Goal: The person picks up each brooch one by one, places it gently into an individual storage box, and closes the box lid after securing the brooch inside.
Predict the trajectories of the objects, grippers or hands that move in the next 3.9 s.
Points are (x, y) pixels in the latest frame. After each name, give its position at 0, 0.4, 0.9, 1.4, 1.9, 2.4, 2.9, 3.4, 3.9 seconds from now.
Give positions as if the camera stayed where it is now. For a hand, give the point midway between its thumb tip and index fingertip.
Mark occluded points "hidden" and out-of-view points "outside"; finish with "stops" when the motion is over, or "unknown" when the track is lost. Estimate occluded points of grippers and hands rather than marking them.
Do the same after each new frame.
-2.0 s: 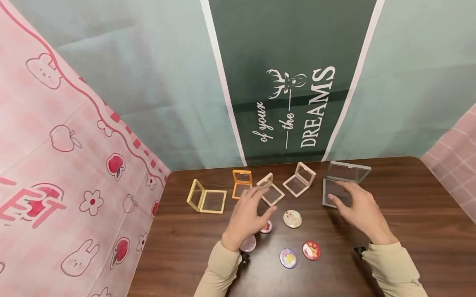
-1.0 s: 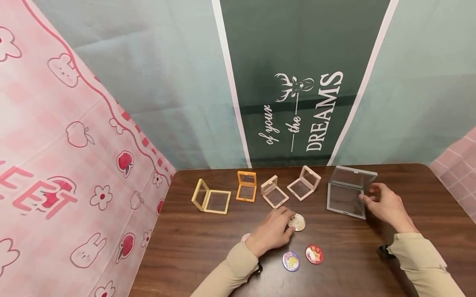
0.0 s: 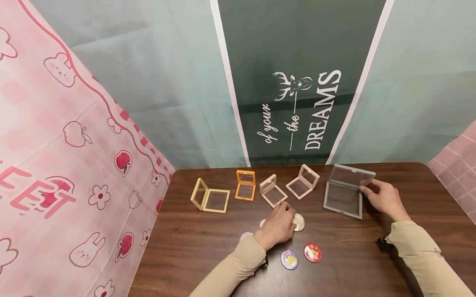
large gray hinged display box: (347, 191) (346, 192) (345, 196) (342, 205) (338, 211) (336, 212) (337, 211) (337, 212) (343, 220)
cream round brooch: (297, 222) (296, 222) (297, 224) (302, 223) (311, 224) (322, 217) (329, 216) (331, 218) (335, 226)
left hand: (300, 223) (300, 221) (300, 220) (305, 220) (313, 220) (324, 214) (332, 212) (332, 214) (336, 224)
right hand: (370, 185) (372, 189) (371, 194) (369, 203) (362, 210) (362, 208) (371, 195) (372, 197) (381, 205)

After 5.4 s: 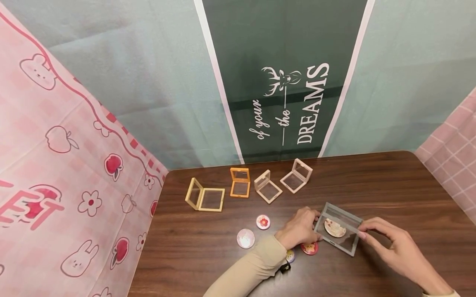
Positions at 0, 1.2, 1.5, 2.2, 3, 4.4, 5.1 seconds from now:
left hand: (329, 231) (331, 227) (332, 228) (332, 228) (317, 250) (311, 246) (309, 239)
right hand: (368, 238) (355, 254) (358, 255) (360, 257) (342, 220) (315, 178) (318, 183)

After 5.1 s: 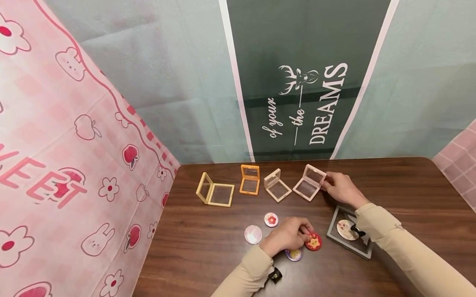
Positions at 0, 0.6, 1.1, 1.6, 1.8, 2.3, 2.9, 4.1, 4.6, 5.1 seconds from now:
red brooch with yellow star: (312, 241) (311, 236) (308, 230) (307, 223) (307, 220) (308, 219) stops
small pale pink hinged display box: (309, 182) (311, 198) (312, 207) (313, 212) (313, 213) (313, 212) (313, 213) (311, 217) stops
left hand: (317, 240) (315, 234) (312, 228) (311, 221) (310, 218) (312, 216) (310, 216) (307, 223) stops
right hand: (328, 185) (329, 199) (331, 212) (331, 215) (333, 210) (334, 209) (334, 209) (329, 216) (325, 226) (322, 231)

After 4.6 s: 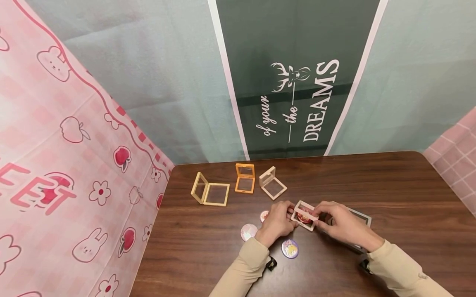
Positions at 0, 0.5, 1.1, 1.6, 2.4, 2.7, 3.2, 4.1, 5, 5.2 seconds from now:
left hand: (302, 219) (303, 219) (303, 220) (303, 217) (303, 217) (301, 219) (296, 229) (296, 248) (292, 246) (292, 245)
right hand: (320, 223) (317, 228) (317, 231) (316, 232) (317, 232) (314, 230) (307, 208) (291, 175) (278, 171) (277, 173)

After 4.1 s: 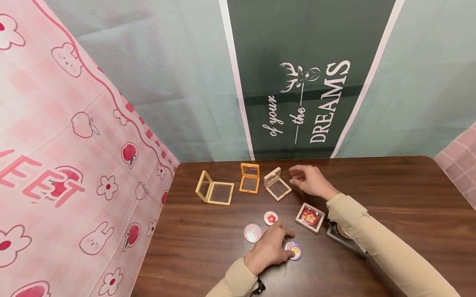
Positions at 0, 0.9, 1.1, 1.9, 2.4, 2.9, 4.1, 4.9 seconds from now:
small beige hinged display box: (277, 184) (277, 184) (277, 185) (281, 187) (284, 189) (289, 191) (289, 196) (288, 196)
purple and yellow round brooch: (293, 251) (292, 250) (291, 250) (287, 242) (284, 233) (287, 216) (288, 202) (288, 201)
left hand: (300, 250) (296, 248) (296, 247) (289, 240) (287, 230) (291, 214) (289, 202) (288, 201)
right hand: (296, 177) (283, 172) (282, 174) (292, 178) (298, 182) (304, 186) stops

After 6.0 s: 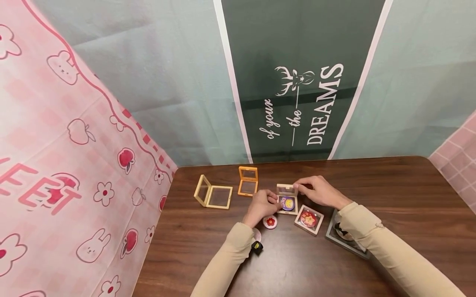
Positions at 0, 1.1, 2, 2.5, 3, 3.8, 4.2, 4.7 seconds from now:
left hand: (286, 206) (284, 209) (285, 210) (284, 209) (285, 209) (285, 211) (278, 217) (273, 221)
right hand: (300, 189) (298, 201) (297, 213) (298, 215) (298, 215) (299, 214) (290, 200) (272, 181)

